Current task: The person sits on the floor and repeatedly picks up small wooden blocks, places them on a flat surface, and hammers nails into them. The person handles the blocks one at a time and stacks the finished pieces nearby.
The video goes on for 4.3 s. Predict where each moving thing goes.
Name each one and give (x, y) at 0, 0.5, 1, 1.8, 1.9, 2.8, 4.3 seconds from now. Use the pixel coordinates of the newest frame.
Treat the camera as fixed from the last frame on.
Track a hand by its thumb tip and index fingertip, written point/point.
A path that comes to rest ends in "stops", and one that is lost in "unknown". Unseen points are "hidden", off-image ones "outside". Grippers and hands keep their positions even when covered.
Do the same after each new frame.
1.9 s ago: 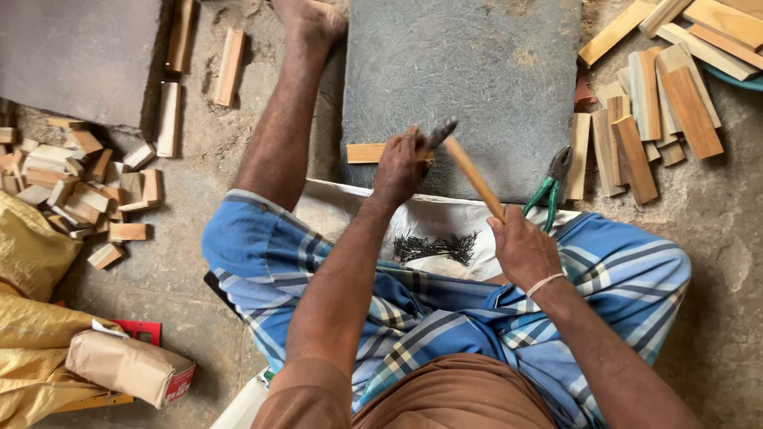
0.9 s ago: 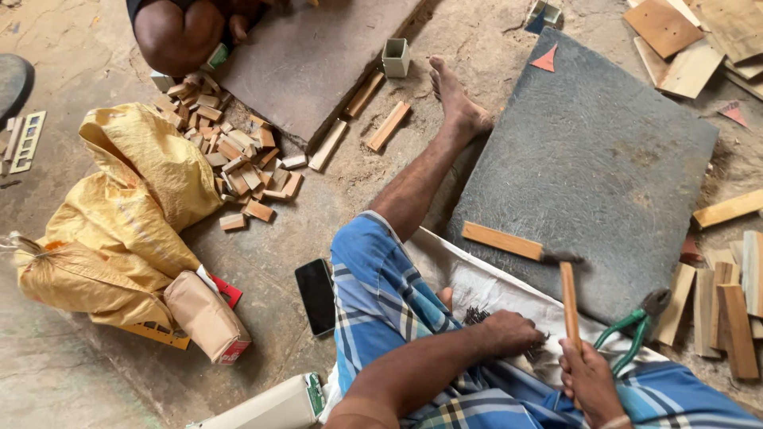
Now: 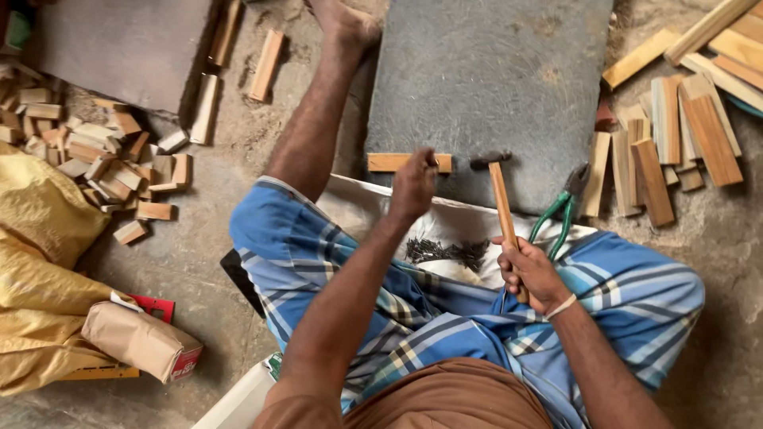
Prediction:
wooden-handled hammer: (505, 220) (508, 200) (542, 198) (514, 249) (514, 249) (514, 249) (513, 227)
golden-orange wooden block: (405, 162) (407, 162) (408, 164) (253, 59) (247, 46) stops
pale cream wooden block: (624, 174) (624, 174) (624, 174) (635, 166) (630, 168) (441, 127) (416, 156)
left hand: (435, 168)/(435, 153) (447, 161)/(446, 142) (450, 178)/(439, 137) (328, 98)/(333, 71) (338, 126)/(343, 95) (456, 261)/(454, 259) (420, 167)/(425, 160)
right hand: (508, 246)/(497, 245) (512, 242)/(521, 239) (533, 253)/(543, 239) (596, 187)/(613, 181) (588, 186)/(603, 184) (474, 138)/(471, 130) (509, 248)/(503, 239)

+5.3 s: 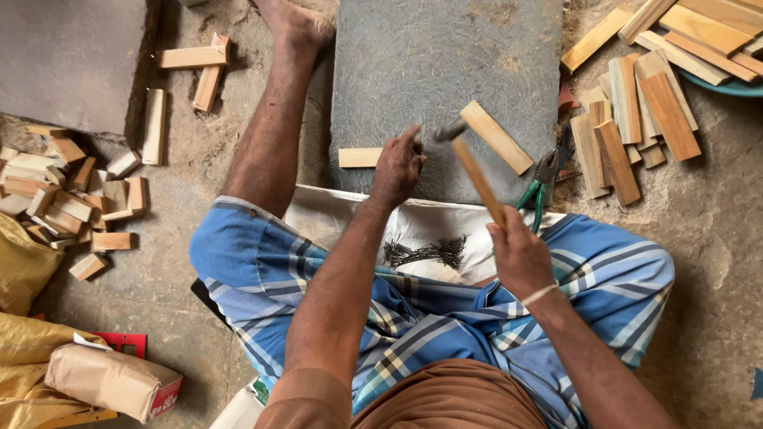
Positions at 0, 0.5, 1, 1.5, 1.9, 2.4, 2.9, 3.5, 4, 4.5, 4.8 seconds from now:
wooden-handled hammer: (479, 185) (478, 184) (497, 206) (473, 204) (489, 205) (484, 211) (479, 193) (498, 199) (495, 231) (493, 248) (493, 248)
pale cream wooden block: (378, 157) (376, 157) (395, 157) (377, 163) (377, 163) (377, 163) (372, 165) (374, 164) (368, 165) (200, 148) (174, 105)
left hand: (421, 158)/(417, 126) (421, 164)/(413, 124) (378, 157)/(358, 140) (439, 239)/(443, 236) (434, 223)/(438, 206) (407, 162)/(407, 144) (419, 160)/(415, 141) (418, 173)/(396, 126) (412, 166)/(422, 147) (253, 136)/(259, 121) (266, 130)/(261, 107)
right hand: (490, 222)/(499, 212) (488, 226)/(499, 209) (494, 234)/(501, 249) (476, 229)/(477, 239) (484, 230)/(486, 240) (485, 233)/(473, 234) (485, 236)/(496, 230) (484, 240)/(496, 219) (494, 265)/(492, 271) (511, 221)/(525, 210) (515, 168)/(527, 141)

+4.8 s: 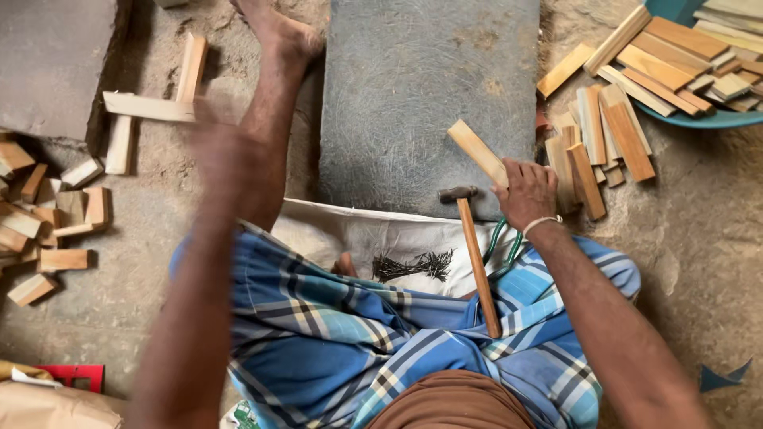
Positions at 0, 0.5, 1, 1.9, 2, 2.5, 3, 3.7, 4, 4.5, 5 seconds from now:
wooden-handled hammer: (477, 260) (477, 260) (476, 247) (472, 224) (475, 216) (510, 216) (476, 226) (458, 205) (456, 207) (465, 209) (469, 228)
tan and orange wooden block: (482, 155) (391, 174) (378, 174) (370, 179) stops
left hand: (254, 142)/(249, 119) (410, 263)/(412, 262) (407, 237)/(424, 229) (411, 181)/(407, 161) (410, 181)/(407, 161) (402, 177)/(399, 148) (421, 178)/(423, 152) (432, 247)/(439, 237) (434, 252)/(440, 245) (433, 227)/(438, 218) (384, 179)/(394, 164)
right hand: (496, 186)/(507, 160) (435, 167)/(430, 166) (472, 266)/(476, 251) (471, 258)/(475, 264) (476, 256)/(483, 254) (496, 261)/(499, 247) (474, 254)/(472, 257) (450, 219)/(445, 218) (445, 215)/(444, 215) (452, 243)/(453, 230) (459, 247)/(459, 256)

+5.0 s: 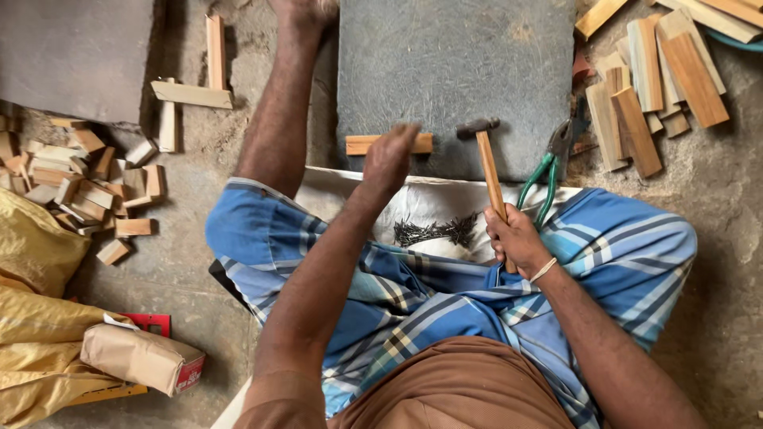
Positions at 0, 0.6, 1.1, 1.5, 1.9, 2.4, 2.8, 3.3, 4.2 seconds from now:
wooden-handled hammer: (495, 191) (484, 173) (509, 190) (495, 209) (502, 217) (502, 217) (502, 217) (501, 210) (482, 177)
tan and orange wooden block: (387, 144) (384, 146) (388, 146) (350, 134) (231, 12) stops
orange-brown wooden block: (638, 132) (638, 132) (638, 132) (638, 132) (622, 121) (535, 81) (437, 102) (398, 146) (388, 148)
yellow and brown striped wooden block: (619, 105) (619, 105) (619, 105) (619, 105) (609, 108) (509, 67) (473, 84) stops
light beige wooden block: (606, 126) (606, 126) (606, 126) (606, 126) (596, 117) (505, 89) (491, 98) stops
left hand: (407, 144)/(417, 127) (433, 146)/(426, 118) (424, 155)/(415, 115) (393, 136)/(405, 115) (364, 170)/(352, 131) (431, 242)/(448, 231) (441, 229)/(450, 223) (421, 174)/(433, 162) (435, 147)/(430, 125)
right hand: (487, 212)/(488, 222) (493, 214)/(507, 203) (506, 216)/(514, 201) (518, 223)/(519, 221) (594, 150)/(650, 116) (526, 116)/(548, 84) (446, 129)/(446, 106) (491, 214)/(504, 190) (497, 216)/(512, 216)

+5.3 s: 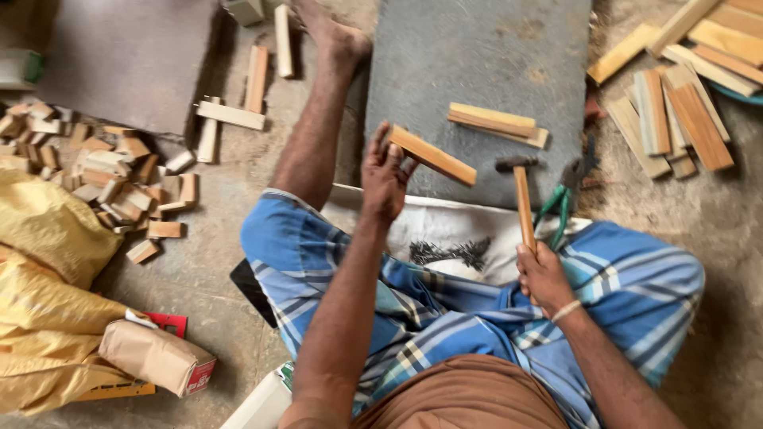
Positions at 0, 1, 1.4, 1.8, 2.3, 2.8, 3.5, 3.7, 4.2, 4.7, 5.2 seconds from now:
wooden-handled hammer: (526, 220) (504, 205) (506, 216) (509, 228) (508, 221) (494, 207) (520, 199) (530, 231) (528, 250) (528, 250) (521, 247)
orange-brown wooden block: (433, 156) (411, 167) (411, 167) (411, 167) (408, 172) (408, 173) (409, 174) (402, 159) (246, 64) stops
yellow and brown striped wooden block: (491, 119) (491, 119) (491, 119) (491, 119) (491, 119) (491, 119) (491, 119) (491, 119) (496, 121) (419, 165) (405, 174)
left hand: (396, 147)/(390, 129) (475, 241)/(477, 233) (479, 236)/(484, 227) (437, 174)/(443, 159) (446, 173)/(447, 152) (450, 176)/(444, 150) (447, 182)/(450, 155) (431, 156)/(443, 142) (447, 248)/(452, 242) (458, 252)/(467, 244) (432, 175)/(432, 155)
right hand: (520, 249)/(522, 260) (494, 219)/(496, 226) unknown

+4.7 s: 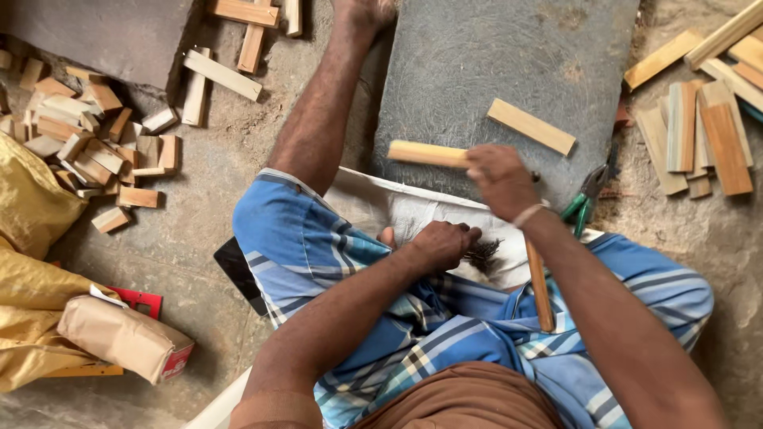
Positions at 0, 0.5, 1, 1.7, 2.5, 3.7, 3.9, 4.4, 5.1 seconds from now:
wooden-handled hammer: (535, 260) (527, 251) (521, 212) (500, 203) (525, 216) (516, 226) (519, 219) (531, 203) (519, 261)
yellow and brown striped wooden block: (434, 155) (416, 162) (413, 163) (412, 162) (443, 155) (416, 161) (414, 162) (415, 162) (348, 121)
left hand: (459, 248)/(469, 241) (442, 165)/(446, 144) (457, 170)/(458, 144) (453, 177)/(451, 138) (450, 203)/(463, 195) (459, 162)/(464, 139) (464, 169)/(464, 142) (461, 172)/(458, 136) (403, 131)/(421, 113)
right hand: (477, 174)/(471, 160) (519, 266)/(523, 250) (519, 253)/(528, 247) (518, 242)/(533, 234) (516, 242)/(516, 253) (514, 248)/(502, 249) (516, 247)/(516, 255) (534, 250)/(546, 238) (545, 253)/(552, 248)

